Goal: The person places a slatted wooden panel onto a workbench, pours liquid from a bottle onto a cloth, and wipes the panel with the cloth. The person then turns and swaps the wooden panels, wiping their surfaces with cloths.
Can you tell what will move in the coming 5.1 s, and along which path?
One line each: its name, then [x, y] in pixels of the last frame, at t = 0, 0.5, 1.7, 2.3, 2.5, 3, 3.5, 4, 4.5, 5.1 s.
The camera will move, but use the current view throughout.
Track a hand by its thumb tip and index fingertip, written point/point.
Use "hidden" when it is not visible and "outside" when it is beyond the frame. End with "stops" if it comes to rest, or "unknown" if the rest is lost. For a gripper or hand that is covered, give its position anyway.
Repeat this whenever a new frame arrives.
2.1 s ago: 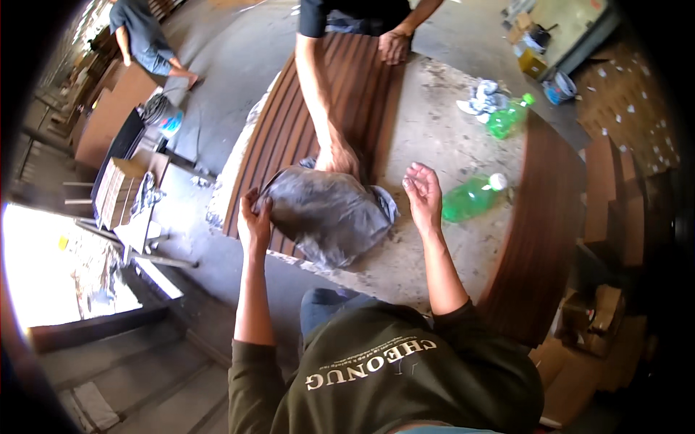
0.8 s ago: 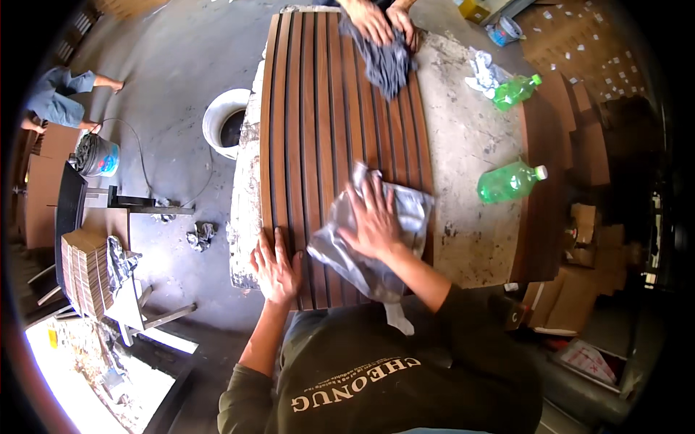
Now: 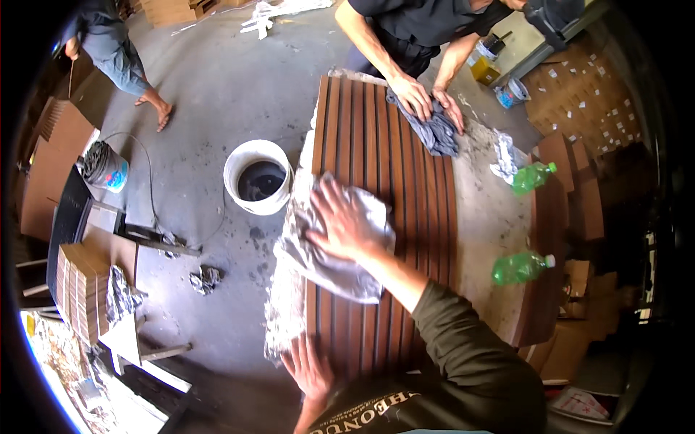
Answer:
light grey cloth: [339, 239] [331, 109] [336, 304] [359, 283] [352, 345] [357, 313] [356, 288] [378, 294] [374, 278] [365, 277]
left hand: [325, 356]/[305, 338] [321, 372]/[309, 356] [304, 371]/[311, 361] [302, 377]/[315, 365] [308, 360]/[318, 352] [310, 369]/[324, 363] [315, 365]/[317, 358] [312, 360]/[302, 346] [318, 311]/[301, 292] [315, 314]/[299, 292]
right hand: [310, 233]/[316, 192] [316, 86]/[336, 66] [315, 291]/[326, 259] [339, 265]/[361, 231] [329, 346]/[354, 301] [332, 310]/[346, 276] [333, 274]/[351, 242] [366, 283]/[395, 250] [351, 271]/[370, 232] [347, 278]/[355, 237]

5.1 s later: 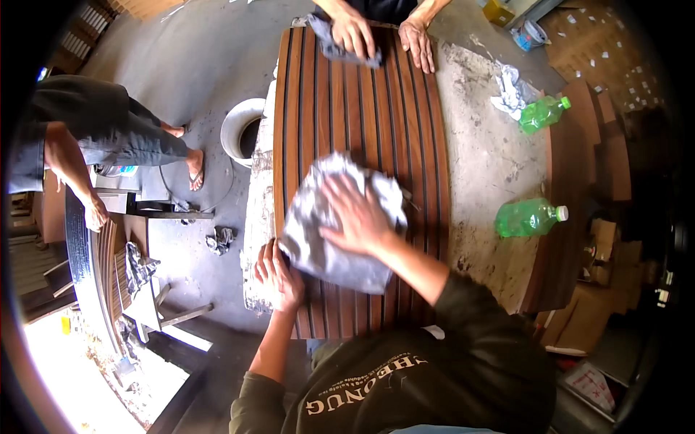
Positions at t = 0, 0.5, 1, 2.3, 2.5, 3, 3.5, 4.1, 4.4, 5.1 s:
light grey cloth: [343, 222] [351, 229] [339, 186] [324, 187] [348, 269] [403, 277] [342, 312] [354, 319] [420, 318] [406, 294]
left hand: [293, 262]/[275, 241] [291, 265]/[274, 245] [292, 265]/[274, 243] [284, 254]/[265, 237] [290, 247]/[264, 231] [300, 240]/[275, 223] [298, 243]/[275, 226] [296, 242]/[275, 224] [296, 244]/[275, 226] [309, 241]/[281, 223]
right hand: [323, 225]/[331, 181] [330, 240]/[338, 194] [320, 203]/[329, 157] [310, 194]/[326, 152] [333, 284]/[340, 255] [388, 271]/[413, 246] [328, 331]/[314, 320] [345, 332]/[344, 330] [423, 322]/[420, 311] [399, 283]/[412, 258]

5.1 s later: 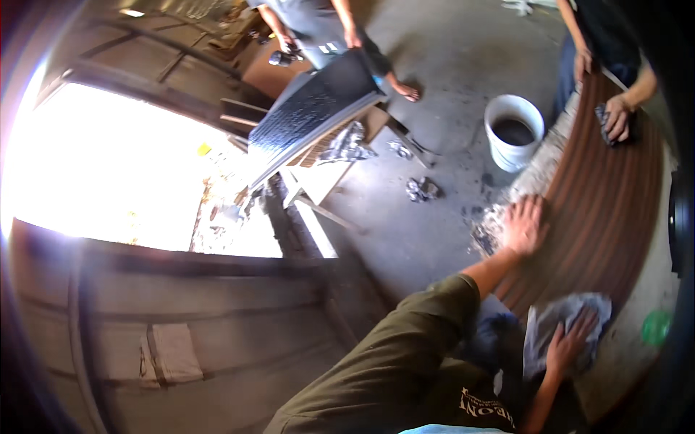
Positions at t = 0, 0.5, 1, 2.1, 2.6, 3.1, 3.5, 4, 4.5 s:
light grey cloth: [565, 331] [578, 316] [582, 308] [557, 307] [588, 262] [612, 260] [601, 318] [566, 353] [621, 264]
left hand: [544, 225]/[534, 194] [545, 226]/[537, 197] [534, 218]/[530, 190] [535, 218]/[531, 190] [538, 218]/[534, 190] [539, 219]/[537, 192] [538, 219]/[535, 190] [530, 214]/[528, 188] [524, 225]/[520, 196]
right hand: [568, 317]/[592, 301] [588, 307]/[610, 298] [589, 299]/[609, 295] [552, 289]/[576, 285] [581, 244]/[596, 242] [611, 232]/[632, 233] [610, 297]/[633, 298] [573, 349]/[593, 355] [618, 242]/[642, 237]

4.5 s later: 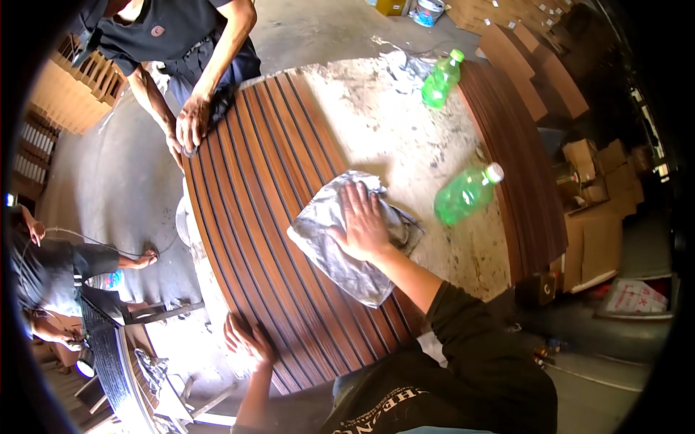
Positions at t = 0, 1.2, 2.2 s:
light grey cloth: [353, 233] [329, 253] [358, 334]
left hand: [254, 327]/[229, 317] [255, 324]/[229, 312] [279, 359]/[263, 364]
right hand: [330, 227]/[347, 187] [318, 275]/[318, 232] [353, 344]/[332, 316]

